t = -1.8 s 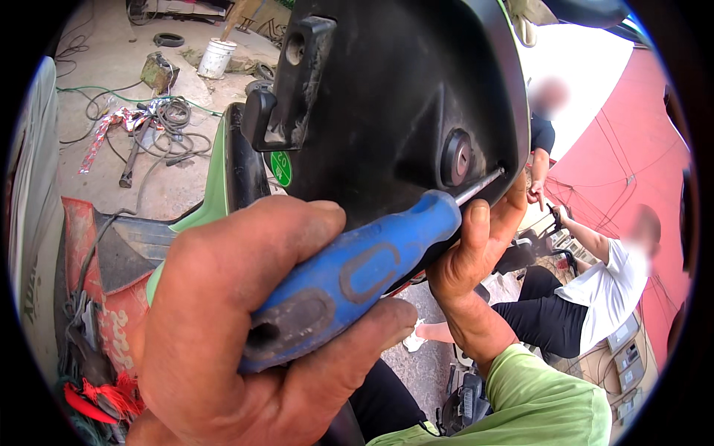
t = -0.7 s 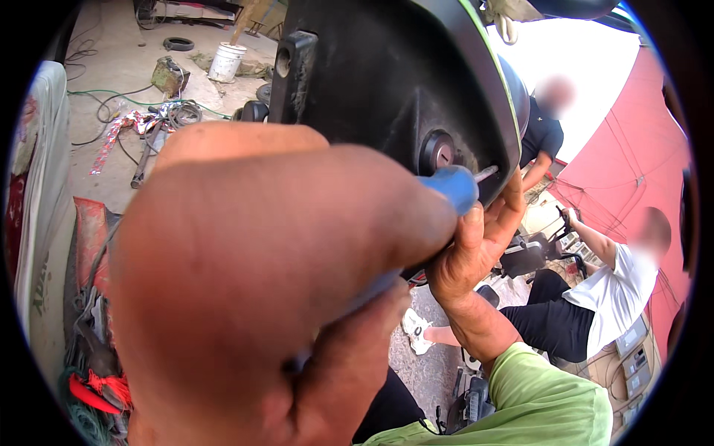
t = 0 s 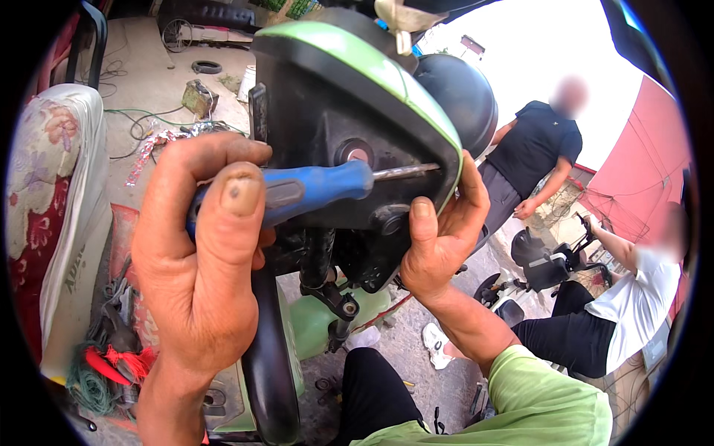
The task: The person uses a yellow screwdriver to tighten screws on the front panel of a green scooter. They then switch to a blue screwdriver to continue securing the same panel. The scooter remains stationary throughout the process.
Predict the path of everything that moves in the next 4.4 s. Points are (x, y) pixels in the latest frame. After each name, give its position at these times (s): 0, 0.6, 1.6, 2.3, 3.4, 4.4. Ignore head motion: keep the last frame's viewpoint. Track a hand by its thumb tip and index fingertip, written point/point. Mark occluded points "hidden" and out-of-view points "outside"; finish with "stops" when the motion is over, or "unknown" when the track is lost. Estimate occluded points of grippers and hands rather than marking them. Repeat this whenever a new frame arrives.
blue-handled screwdriver: (324, 184) (325, 189) (295, 177) (275, 176) (289, 189) (305, 192)
left hand: (253, 193)/(236, 128) (279, 204)/(234, 122) (242, 162)/(232, 157) (203, 144)/(217, 167) (236, 190)/(207, 145) (255, 190)/(218, 125)
right hand: (414, 201)/(465, 158) (400, 199)/(455, 161) (401, 193)/(445, 129) (414, 164)/(436, 129) (419, 165)/(436, 131) (422, 180)/(440, 128)

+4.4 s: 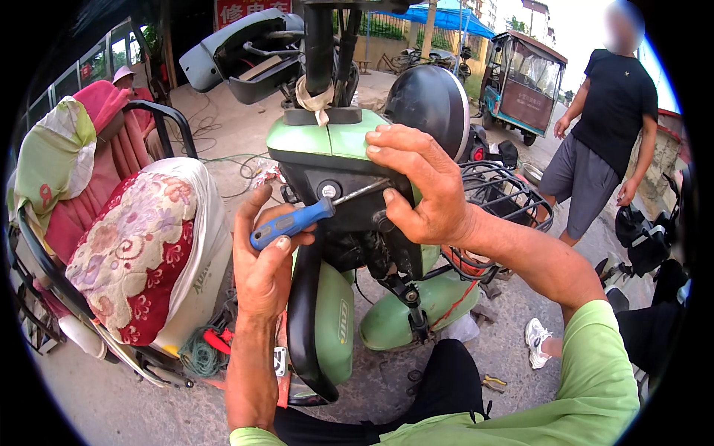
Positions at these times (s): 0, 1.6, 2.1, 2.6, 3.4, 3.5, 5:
blue-handled screwdriver: (315, 213) (323, 219) (319, 215) (324, 221) (330, 221) stops
left hand: (274, 219)/(268, 187) (273, 217)/(290, 203) (278, 215)/(283, 195) (297, 230)/(294, 201) (308, 221)/(309, 216) (307, 215)/(312, 215) (329, 228)/(322, 223)

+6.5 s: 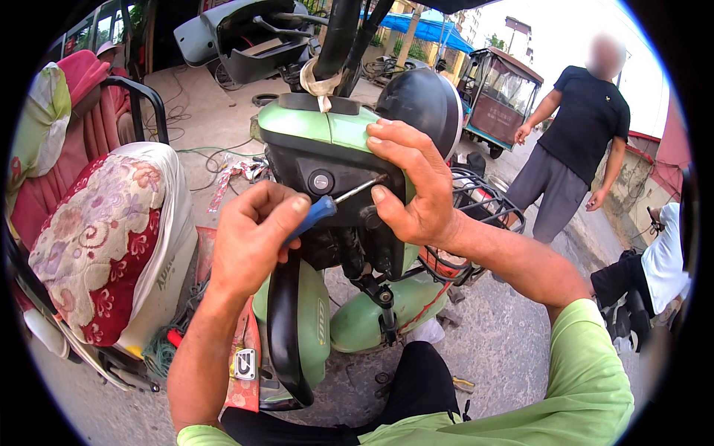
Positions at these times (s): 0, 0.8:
left hand: (311, 205)/(305, 211) (313, 232)/(300, 221)

